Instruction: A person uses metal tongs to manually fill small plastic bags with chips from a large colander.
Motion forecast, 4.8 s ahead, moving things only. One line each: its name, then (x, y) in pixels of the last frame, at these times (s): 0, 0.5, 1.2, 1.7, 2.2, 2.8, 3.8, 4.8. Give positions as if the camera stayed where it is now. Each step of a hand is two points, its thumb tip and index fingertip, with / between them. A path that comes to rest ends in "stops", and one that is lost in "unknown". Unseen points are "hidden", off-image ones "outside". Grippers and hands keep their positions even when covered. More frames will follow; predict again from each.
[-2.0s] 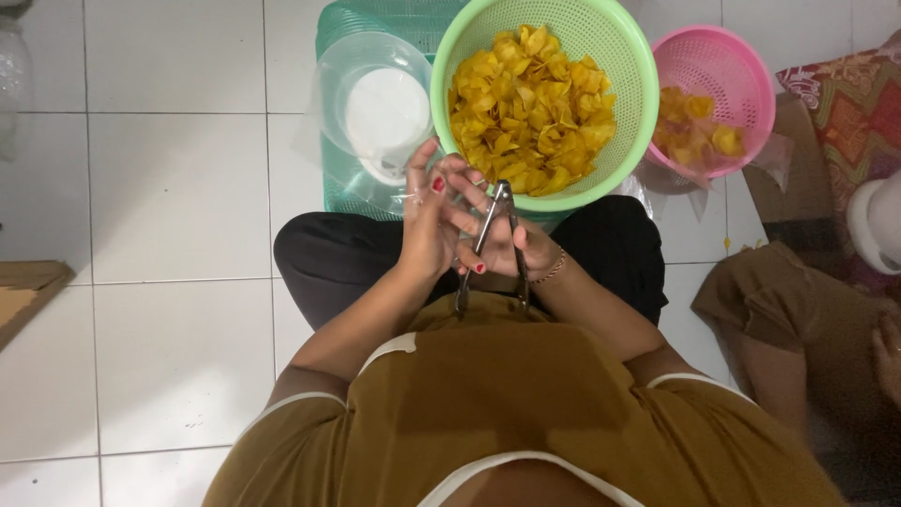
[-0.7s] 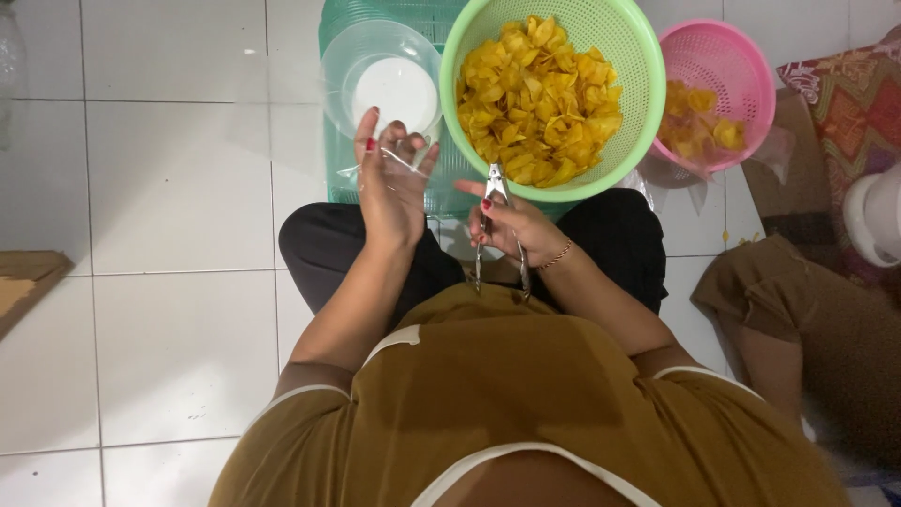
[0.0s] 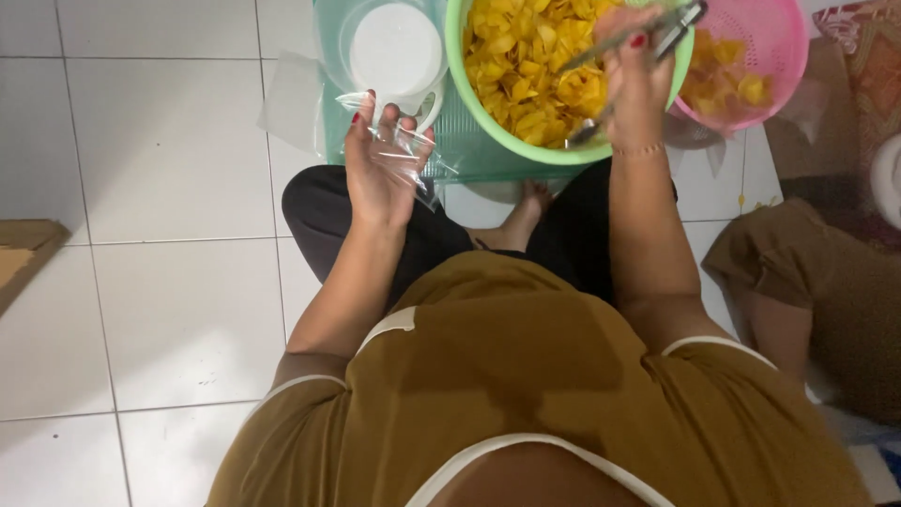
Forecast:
metal tongs: (631, 63) (598, 64) (573, 6) (587, 12) (656, 88) (537, 167) (534, 172) (588, 17)
small clear plastic bag: (359, 130) (362, 136) (370, 143) (382, 139) (394, 127) (426, 122) (419, 115) (396, 145)
yellow chip: hidden hidden hidden hidden (495, 92) (425, 123) (415, 111) (392, 144)
left hand: (361, 118)/(368, 93) (359, 124)/(367, 105) (366, 130)/(378, 112) (377, 125)/(391, 113) (377, 97)/(397, 79) (396, 81)/(419, 63) (401, 92)/(399, 54) (377, 126)/(375, 100)
right hand: (622, 44)/(628, 31) (577, 101)/(602, 25) (585, 14)/outside (578, 28)/(587, 7) (616, 96)/(651, 57) (494, 183)/(526, 154) (495, 182)/(527, 156) (560, 30)/(572, 8)

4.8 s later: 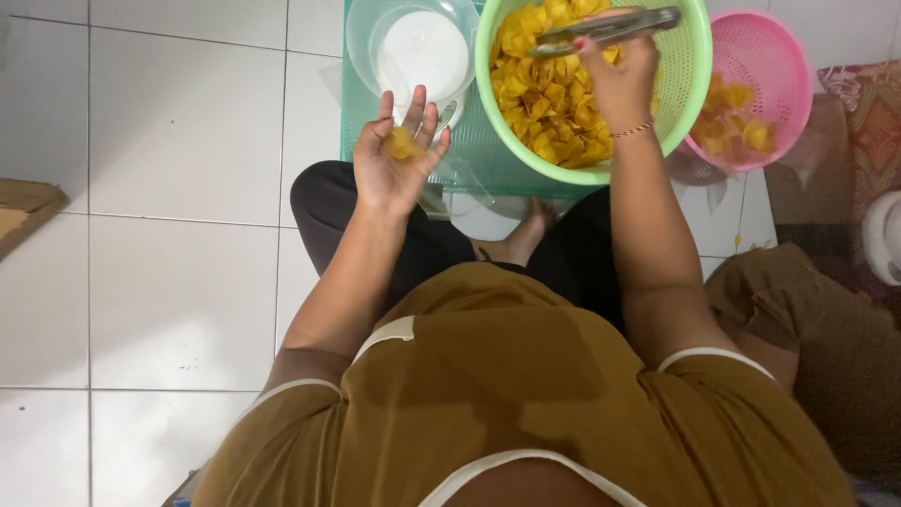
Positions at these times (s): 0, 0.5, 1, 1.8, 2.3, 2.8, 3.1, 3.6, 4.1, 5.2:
metal tongs: (605, 30) (648, 28) (592, 7) (591, 172) (515, 186) (559, 176) (609, 41) (593, 18) (654, 35) (653, 27)
small clear plastic bag: (405, 144) (398, 140) (397, 142) (413, 114) (424, 113) (384, 111) (380, 127) (386, 136) stops
yellow chip: (401, 142) (394, 142) (390, 142) (396, 98) (413, 95) (358, 81) (350, 94) (362, 104) stops
yellow chip: hidden hidden (537, 33) (458, 152) (435, 120) (376, 110) (369, 123) (376, 134) stops
left hand: (388, 123)/(387, 96) (380, 121)/(381, 97) (376, 123)/(377, 98) (377, 78)/(383, 76) (401, 79)/(405, 60) (361, 87)/(365, 81) (350, 100)/(358, 87) (360, 112)/(367, 100) stops
right hand: (576, 40)/(590, 19) (626, 30)/(649, 10) outside (565, 195)/(593, 165) (484, 192)/(505, 180) (518, 194)/(548, 160) (579, 53)/(612, 17) (572, 25)/(582, 8) (634, 37)/(663, 16) (634, 38)/(632, 24)

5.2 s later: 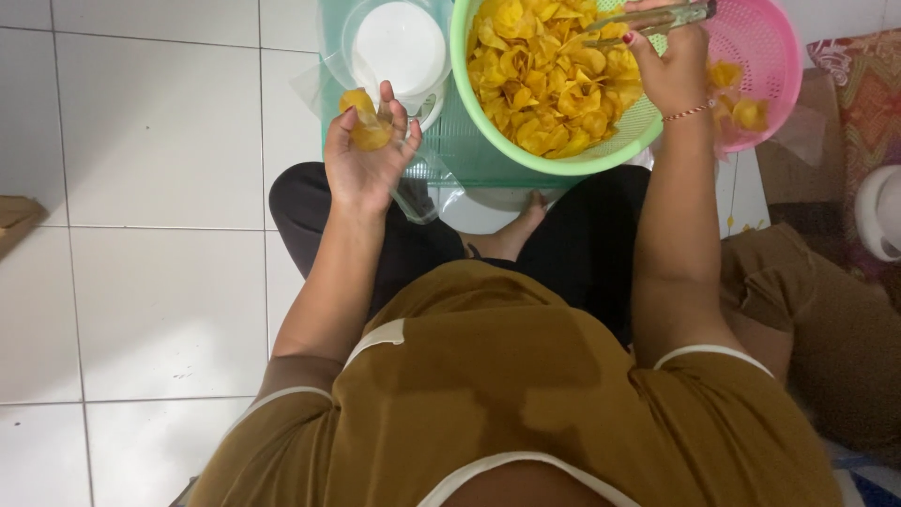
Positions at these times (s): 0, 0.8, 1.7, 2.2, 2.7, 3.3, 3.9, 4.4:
metal tongs: (652, 21) (533, 191) (569, 157) outside (631, 19) (626, 152) (500, 182) (528, 201)
small clear plastic bag: (377, 138) (424, 116) (363, 101) (361, 131) (360, 131) (382, 99) (415, 106) (378, 95)
yellow chip: (356, 103) (383, 68) (317, 64) (318, 92) (315, 94) (336, 62) (376, 47) (330, 32)
yellow chip: (369, 135) (401, 98) (324, 79) (322, 107) (319, 109) hidden hidden hidden
yellow chip: hidden (438, 116) (355, 86) (352, 115) (349, 115) (369, 79) (405, 83) hidden
yellow chip: hidden hidden hidden hidden (548, 26) (475, 128) (411, 114) (370, 91)
left hand: (352, 112)/(361, 100) (380, 79)/(382, 66) (340, 82)/(340, 72) (337, 110)/(338, 95) (333, 109)/(332, 93) (345, 75)/(351, 64) (393, 82)/(395, 55) (359, 77)/(363, 57)
right hand: (632, 32)/(631, 18) (509, 203)/(541, 189) (530, 166)/(562, 133) outside (614, 20)/outside (602, 163)/(632, 132) (468, 198)/(494, 177) (494, 222)/(530, 187)

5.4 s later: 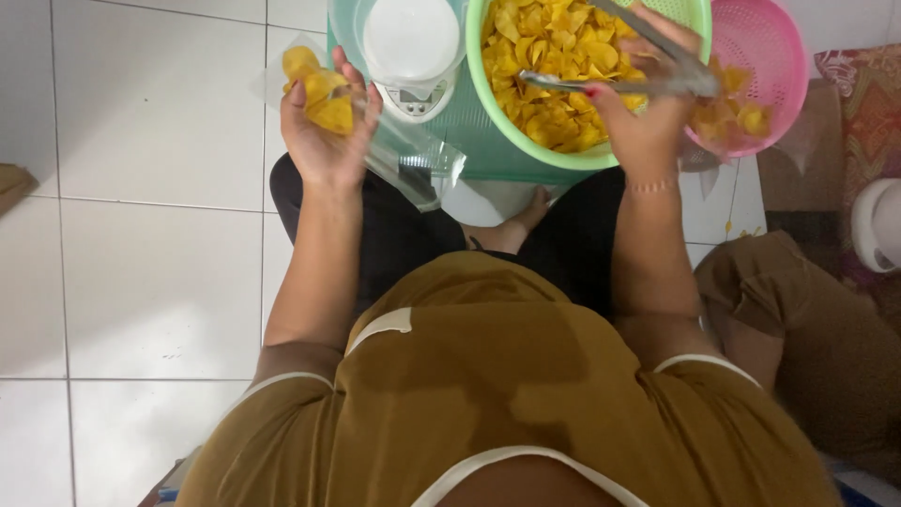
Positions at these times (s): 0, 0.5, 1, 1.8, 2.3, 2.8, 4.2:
metal tongs: (633, 59) (616, 21) (716, 63) (699, 52) (736, 116) (574, 198) (637, 95)
small clear plastic bag: (359, 121) (367, 136) (372, 136) (366, 131) (390, 105) (447, 114) (351, 108)
yellow chip: (300, 62) (317, 71) (321, 72) (314, 63) (336, 40) (399, 29) (293, 52)
yellow chip: (331, 114) (345, 122) (344, 124) (340, 119) (366, 94) (423, 98) hidden
yellow chip: hidden hidden hidden (586, 19) (560, 72) (468, 133) (344, 100)
left hand: (302, 84)/(312, 62) (316, 94)/(327, 72) (317, 94)/(329, 71) (312, 88)/(324, 65) (336, 66)/(341, 46) (402, 63)/(414, 39) (300, 72)/(315, 64)
right hand: (586, 76)/(641, 24) (598, 29)/(609, 14) (707, 52)/(745, 43) (672, 43)/(706, 29) (705, 134)/(750, 95) (541, 212)/(561, 197) (589, 117)/(654, 60)

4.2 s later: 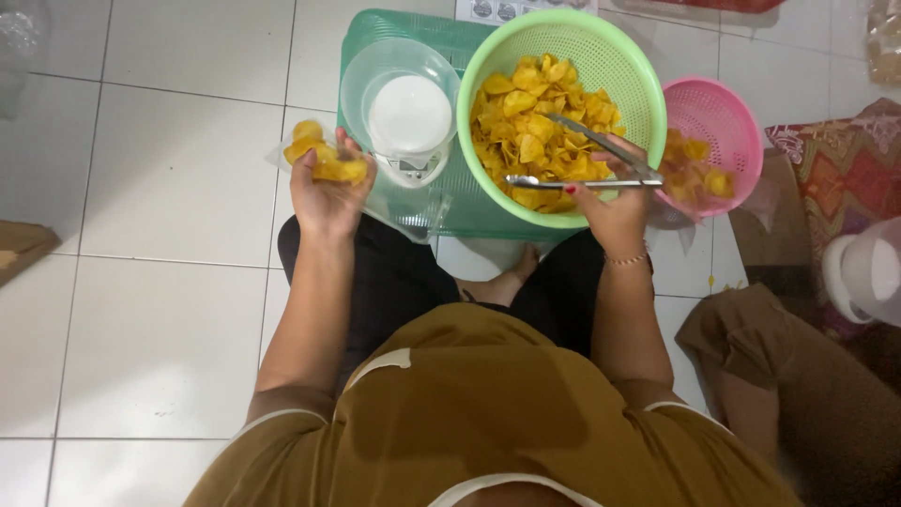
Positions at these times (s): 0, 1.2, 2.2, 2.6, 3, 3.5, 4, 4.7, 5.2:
metal tongs: (598, 163) (584, 161) (600, 165) (597, 160) (582, 147) (629, 151) (638, 184) (604, 185) (561, 184)
small clear plastic bag: (355, 177) (378, 188) (377, 195) (370, 199) (380, 199) (377, 203) (368, 177) stops
yellow chip: (307, 132) (335, 133) (331, 143) (328, 144) (335, 141) (338, 127) (330, 103) (321, 100) (324, 107)
yellow chip: (349, 170) (372, 178) (369, 188) (365, 191) (374, 191) (371, 188) (363, 164) (357, 157) (360, 166)
left hand: (312, 149)/(325, 142) (335, 154)/(346, 146) (335, 165)/(345, 156) (330, 167)/(340, 159) (338, 167)/(350, 155) (333, 158)/(346, 144) (326, 137)/(341, 118) (314, 131)/(331, 114) (316, 135)/(331, 121)
right hand: (561, 182)/(609, 136) (554, 166)/(581, 148) (573, 165)/(588, 153) (571, 158)/(587, 147) (558, 154)/(581, 123) (598, 152)/(615, 139) (599, 200)/(637, 178) (580, 197)/(623, 160) (540, 193)/(585, 156)

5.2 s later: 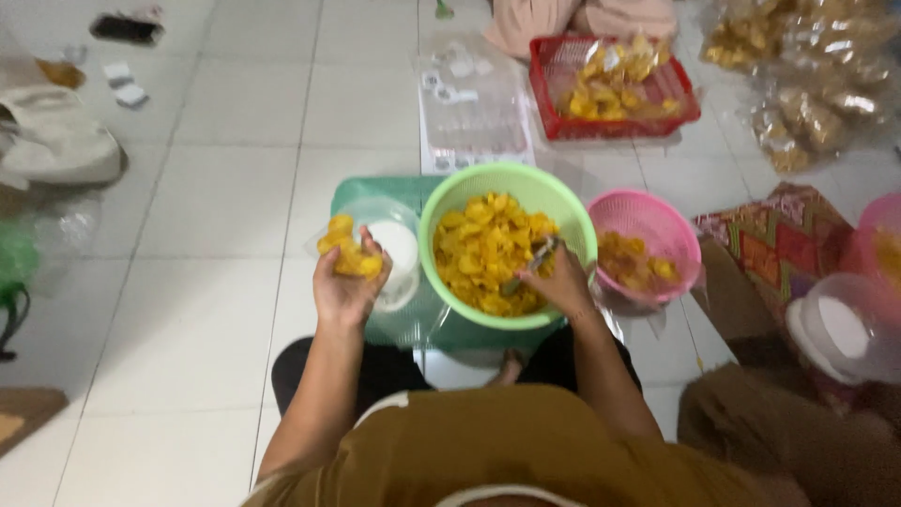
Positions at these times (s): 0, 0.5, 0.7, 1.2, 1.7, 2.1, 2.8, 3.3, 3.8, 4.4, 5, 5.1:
metal tongs: (532, 263) (546, 256) (542, 257) (579, 232) (601, 223) (566, 232) (597, 260) (595, 262) (525, 264) (509, 281) (572, 261) (563, 260)
small clear plastic bag: (373, 270) (396, 284) (391, 286) (386, 295) (378, 302) (380, 299) (425, 243) (433, 242) (441, 248) (438, 262) (374, 268) (375, 267)
yellow chip: (341, 225) (368, 231) (365, 234) (361, 238) (351, 245) (356, 239) (385, 208) (390, 206) (399, 211) (399, 218) (342, 230) (345, 230)
yellow chip: (369, 265) (391, 274) (388, 279) (383, 283) (373, 290) (377, 285) (418, 237) (426, 237) hidden hidden hidden hidden
yellow chip: hidden hidden hidden hidden hidden hidden (502, 243) (490, 257) (444, 240) (434, 255) (369, 266) (373, 266)
left hand: (336, 245)/(346, 235) (358, 254)/(369, 242) (358, 256)/(370, 244) (354, 263)/(368, 247) (346, 273)/(365, 251) (349, 267)/(366, 246) (383, 224)/(394, 210) (391, 224)/(404, 208) (404, 231)/(412, 217) (399, 237)/(414, 222) (331, 246)/(347, 237) (335, 246)/(350, 237)
right hand: (516, 272)/(547, 240) (518, 272)/(553, 226) (519, 269)/(542, 240) (557, 234)/(572, 223) (583, 226)/(600, 212) (548, 237)/(562, 223) (594, 269)/(599, 248) (585, 273)/(590, 252) (499, 273)/(513, 252) (483, 294)/(497, 264) (548, 279)/(577, 242) (534, 275)/(565, 240)

